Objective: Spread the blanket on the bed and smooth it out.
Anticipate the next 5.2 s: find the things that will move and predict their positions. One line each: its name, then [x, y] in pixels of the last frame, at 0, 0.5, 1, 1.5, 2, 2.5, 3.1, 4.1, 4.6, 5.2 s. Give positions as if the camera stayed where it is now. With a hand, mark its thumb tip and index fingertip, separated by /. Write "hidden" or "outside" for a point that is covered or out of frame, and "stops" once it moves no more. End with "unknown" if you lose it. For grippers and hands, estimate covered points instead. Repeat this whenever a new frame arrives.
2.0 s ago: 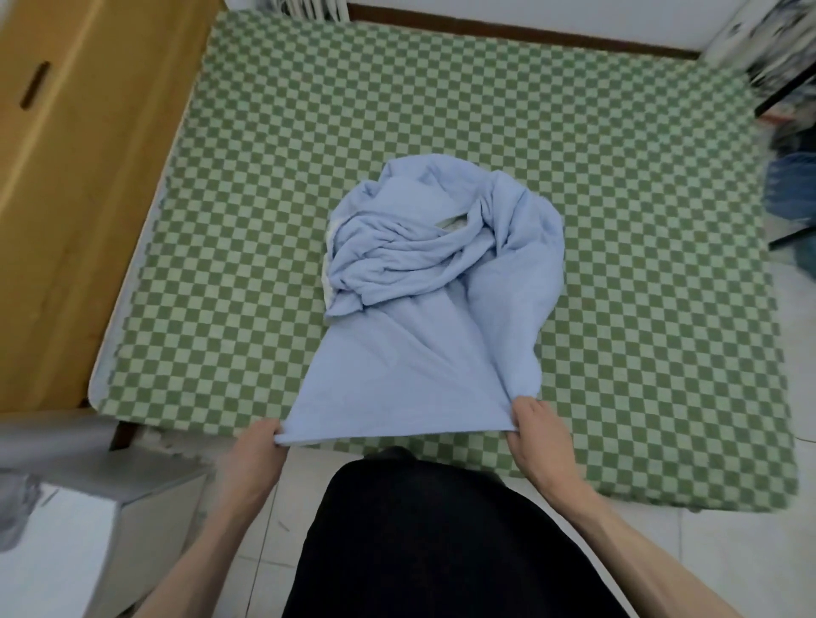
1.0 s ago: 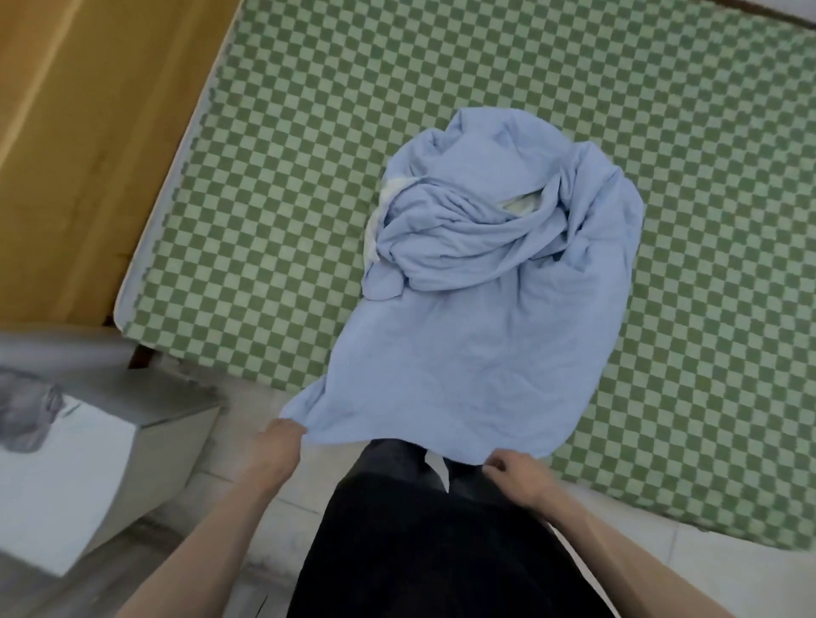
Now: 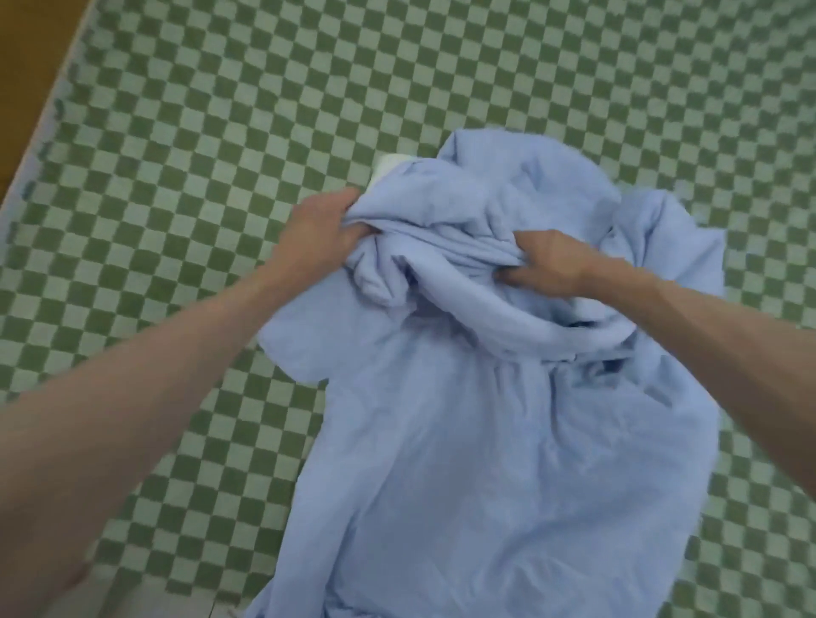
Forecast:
light blue blanket: [504, 370] [611, 96] [558, 215] [569, 278] [547, 266] hidden [648, 20] outside [698, 202] [537, 248]
left hand: [367, 219]/[349, 226] [425, 10]/outside [377, 288]/[365, 289] [356, 332]/[367, 331] [545, 399]/[500, 375] unknown
right hand: [497, 276]/[507, 265] outside [583, 274]/[609, 245] [680, 354]/[708, 346] [425, 610]/[437, 537] unknown

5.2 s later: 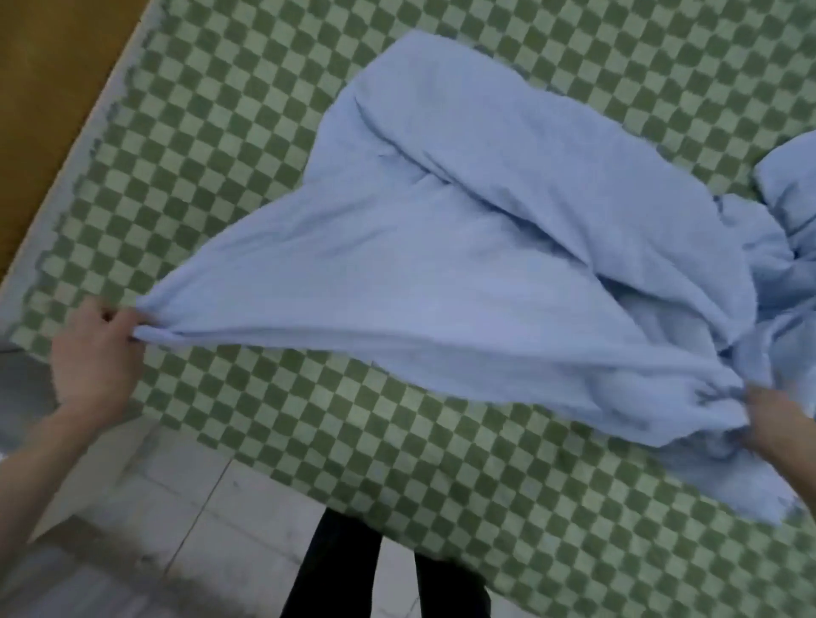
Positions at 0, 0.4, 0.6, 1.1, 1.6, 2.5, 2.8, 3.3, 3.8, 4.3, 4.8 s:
light blue blanket: [548, 261] [491, 302] [453, 315] [416, 353] [389, 374] [468, 367] [473, 354] [486, 384] [497, 355] [458, 375] [385, 391]
left hand: [117, 348]/[132, 331] [180, 378]/[222, 386] [207, 372]/[225, 367] [218, 420]/[230, 433] [159, 500]/[169, 498] [207, 455]/[202, 475] [192, 453]/[198, 451] [238, 385]/[246, 389] [162, 419]/[172, 410] [258, 415]/[251, 426] [125, 509]/[136, 515]
right hand: [711, 409]/[718, 398] [515, 421]/[514, 396] [377, 368]/[392, 345] [327, 327]/[348, 330] [294, 293]/[269, 284] [384, 265]/[376, 261] [391, 225]/[381, 197] [363, 321]/[354, 306] [370, 188]/[386, 167] [328, 274]/[312, 233] [320, 238]/[338, 235]

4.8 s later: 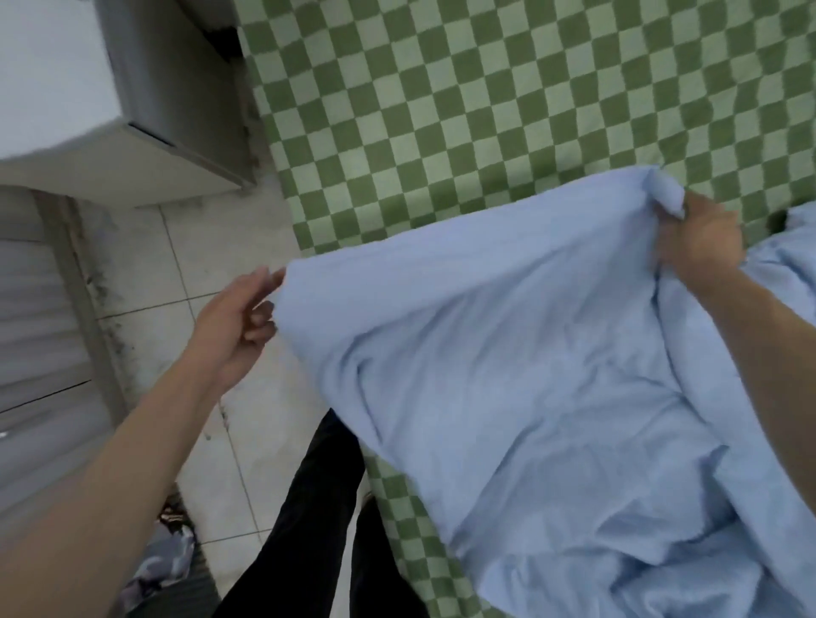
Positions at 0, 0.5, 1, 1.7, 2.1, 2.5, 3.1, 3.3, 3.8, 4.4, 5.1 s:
light blue blanket: [599, 414] [581, 381] [592, 340] [575, 319] [559, 299] [548, 301] [580, 347] [607, 388] [645, 423] [626, 410] [673, 459]
left hand: [271, 274]/[269, 287] [321, 324]/[294, 327] [322, 203]/[295, 198] [298, 226]/[298, 241] [278, 199]/[282, 218] [281, 229]/[257, 237] [442, 425]/[438, 438] [415, 432]/[410, 428] [467, 477]/[459, 470] [449, 511]/[443, 500] [480, 546]/[480, 537]
right hand: [655, 213]/[659, 224] [622, 199]/[630, 194] [655, 155]/[681, 135] [633, 117]/[656, 114] [597, 114]/[613, 112] [553, 143]/[580, 98] [575, 438]/[581, 448] [735, 478]/[729, 479] [737, 466]/[791, 450] outside [660, 612]/[641, 587]

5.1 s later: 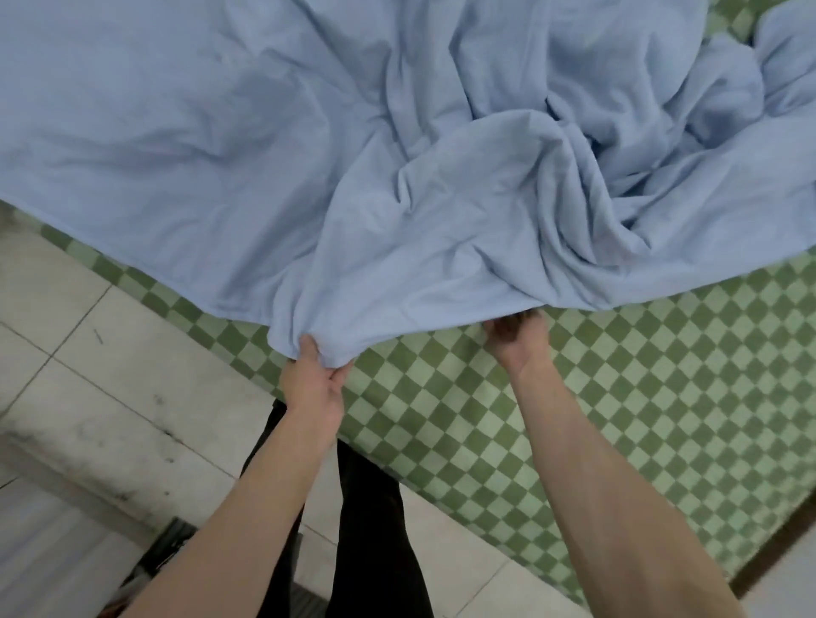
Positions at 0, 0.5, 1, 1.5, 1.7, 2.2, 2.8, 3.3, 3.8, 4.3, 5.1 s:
light blue blanket: [446, 147] [478, 216] [457, 256] [470, 298] [487, 328] [525, 360] [534, 391] [595, 450] [603, 474] [612, 481] [661, 500]
left hand: [313, 333]/[319, 329] [363, 385]/[364, 375] [331, 406]/[329, 397] [348, 415]/[339, 411] [326, 427]/[324, 422] [455, 488]/[445, 485] [468, 516]/[452, 504] [465, 504]/[446, 487] [585, 571]/[569, 560] [585, 565]/[571, 554] [635, 596]/[614, 586]
right hand: [516, 292]/[501, 288] [649, 458]/[632, 423] [558, 467]/[545, 449] [554, 560]/[561, 540] [572, 576]/[558, 556] [585, 537]/[568, 524] [620, 553]/[614, 544] [692, 610]/[678, 582] [667, 561]/[657, 551] [691, 606]/[688, 589] [784, 540]/[778, 542]

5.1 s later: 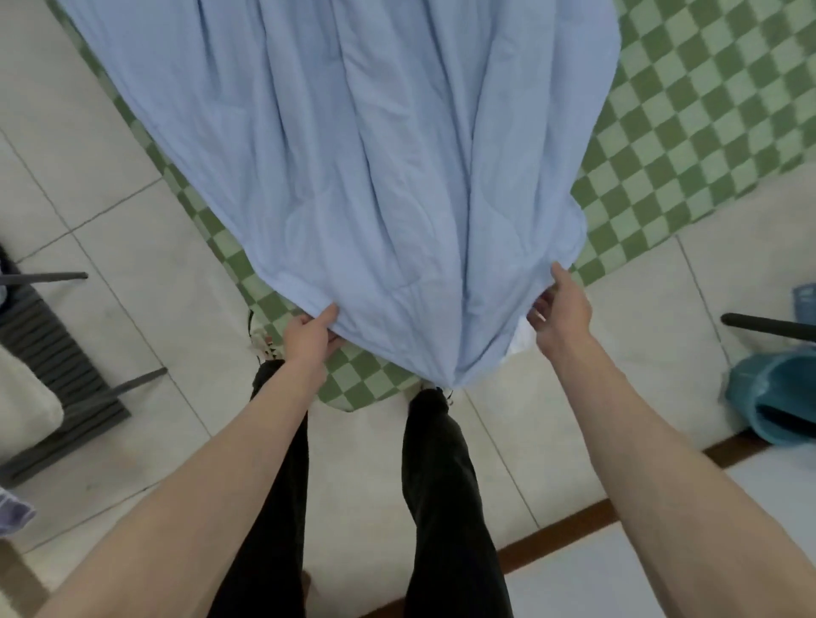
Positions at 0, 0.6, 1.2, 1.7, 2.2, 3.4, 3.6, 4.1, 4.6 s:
light blue blanket: [376, 140] [437, 197] [424, 228] [362, 165] [374, 115] [540, 67] [512, 75] [454, 75] [455, 62]
left hand: [340, 304]/[333, 309] [365, 353]/[366, 353] [388, 417]/[395, 415] [462, 460]/[447, 447] [460, 363]/[448, 346] [674, 328]/[658, 318] [460, 362]/[441, 359] [369, 368]/[371, 378] [364, 389]/[366, 395]
right hand: [543, 268]/[540, 277] [575, 424]/[563, 419] [588, 509]/[578, 499] [429, 545]/[426, 549] [568, 156]/[561, 160] outside [665, 215]/[675, 200] [577, 142]/[583, 140] [752, 167]/[733, 162]

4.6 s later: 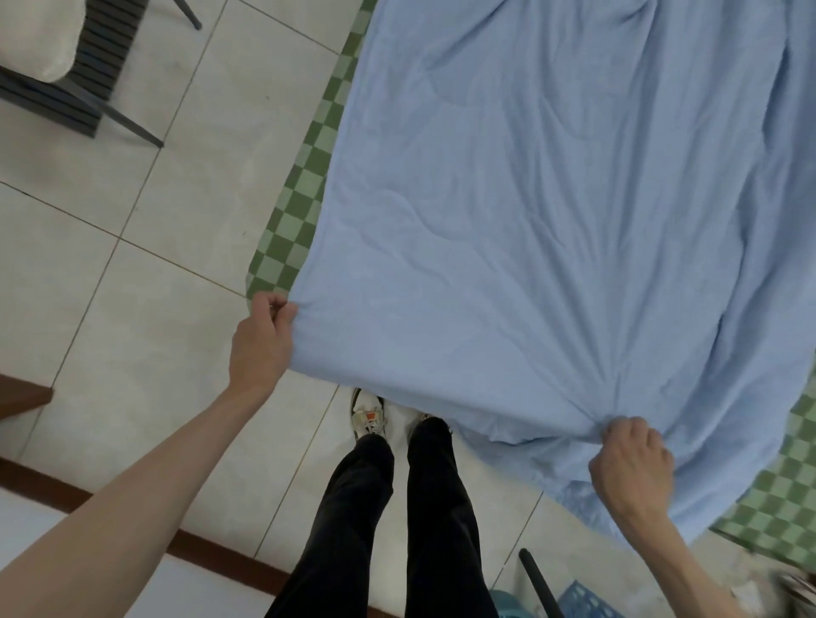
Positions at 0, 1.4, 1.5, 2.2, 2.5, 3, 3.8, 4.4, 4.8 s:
light blue blanket: [567, 223] [528, 224] [523, 230] [487, 257] [470, 248] [457, 235] [525, 193] [507, 157] [478, 160]
left hand: [289, 306]/[284, 310] [264, 249]/[259, 255] [266, 245]/[261, 252] [307, 290]/[290, 287] [271, 295]/[265, 303] [276, 292]/[254, 318] [314, 88]/[309, 98] [372, 44]/[364, 45] outside
right hand: [624, 470]/[619, 455] [541, 392]/[536, 387] [530, 374]/[534, 361] [399, 249]/[406, 253] [393, 242]/[401, 247] [399, 244]/[408, 245] [389, 237]/[404, 235] [347, 249]/[359, 288] [333, 214]/[349, 289]

